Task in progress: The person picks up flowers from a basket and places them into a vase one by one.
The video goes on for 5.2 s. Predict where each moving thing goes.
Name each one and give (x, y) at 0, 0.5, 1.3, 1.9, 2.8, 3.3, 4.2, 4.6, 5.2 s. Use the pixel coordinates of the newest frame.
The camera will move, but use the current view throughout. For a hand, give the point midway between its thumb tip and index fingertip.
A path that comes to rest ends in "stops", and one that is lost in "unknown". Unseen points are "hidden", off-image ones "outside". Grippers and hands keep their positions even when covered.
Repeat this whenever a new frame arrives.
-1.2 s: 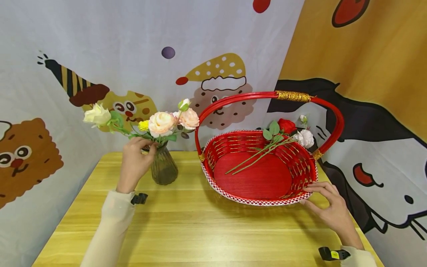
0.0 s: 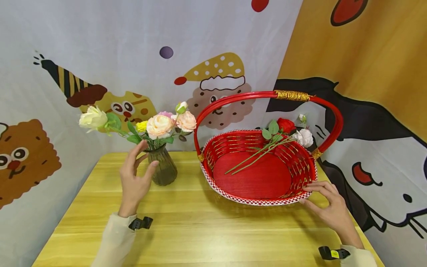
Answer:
left hand: (151, 151) (165, 160) (194, 159) (212, 151) (240, 148) (256, 143) (267, 144) (274, 147) (274, 149)

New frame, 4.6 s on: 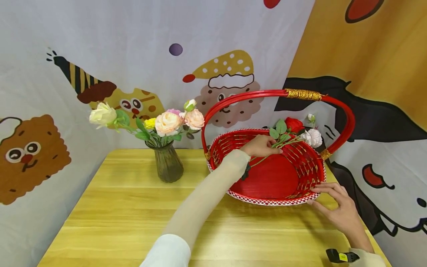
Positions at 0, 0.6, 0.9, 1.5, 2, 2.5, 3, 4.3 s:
white flower stem with a bud: (293, 142) (293, 142) (293, 142) (293, 142) (294, 141) (304, 136) (306, 132) (297, 122)
left hand: (281, 147) (282, 148) (280, 150) (279, 151) (281, 150) (291, 150) (293, 149) (284, 139)

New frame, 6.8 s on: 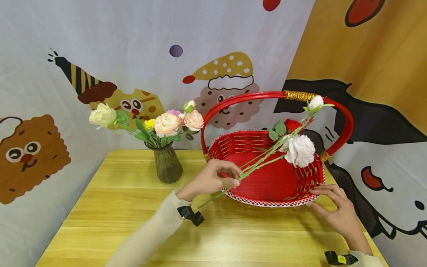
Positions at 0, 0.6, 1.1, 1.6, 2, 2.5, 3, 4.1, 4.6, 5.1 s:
white flower stem with a bud: (270, 156) (238, 134) (212, 117) (180, 109) (154, 103) (111, 78) (89, 59) (88, 79) (80, 101) (82, 107)
left hand: (242, 181) (222, 166) (204, 155) (181, 147) (162, 143) (134, 119) (117, 96) (126, 109) (125, 126) (130, 130)

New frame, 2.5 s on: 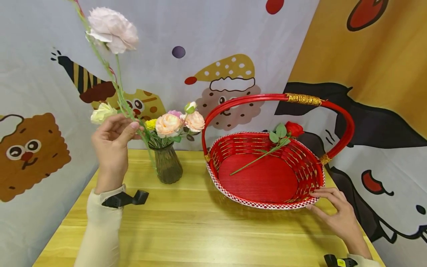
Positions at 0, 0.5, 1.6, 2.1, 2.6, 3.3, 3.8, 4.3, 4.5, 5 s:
white flower stem with a bud: (115, 78) (94, 58) (92, 79) (82, 100) (85, 106) (103, 109) (107, 118) (112, 117) (120, 121) (123, 121)
left hand: (136, 119) (119, 95) (128, 109) (127, 125) (131, 129) (142, 134) (148, 139) (147, 143) (145, 145) (149, 147)

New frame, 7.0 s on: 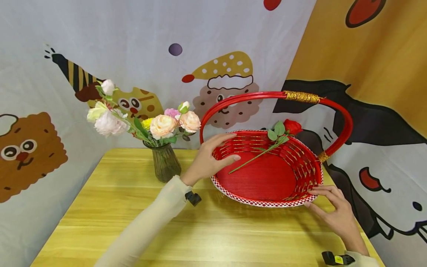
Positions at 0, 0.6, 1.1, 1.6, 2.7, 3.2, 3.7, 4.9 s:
red rose with leafy stem: (280, 137) (280, 137) (280, 137) (280, 137) (280, 137) (279, 137) (281, 136) (301, 136)
left hand: (240, 146) (251, 139) (258, 137) (263, 146) (268, 150) (268, 153) (269, 152) (283, 146)

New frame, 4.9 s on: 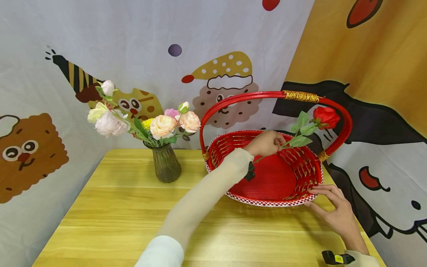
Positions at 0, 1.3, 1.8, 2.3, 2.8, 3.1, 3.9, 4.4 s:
red rose with leafy stem: (301, 135) (299, 137) (285, 133) (269, 130) (237, 125) (219, 125) (160, 122) (123, 118)
left hand: (283, 146) (272, 154) (265, 154) (252, 153) (229, 153) (216, 152) (175, 146) (149, 143)

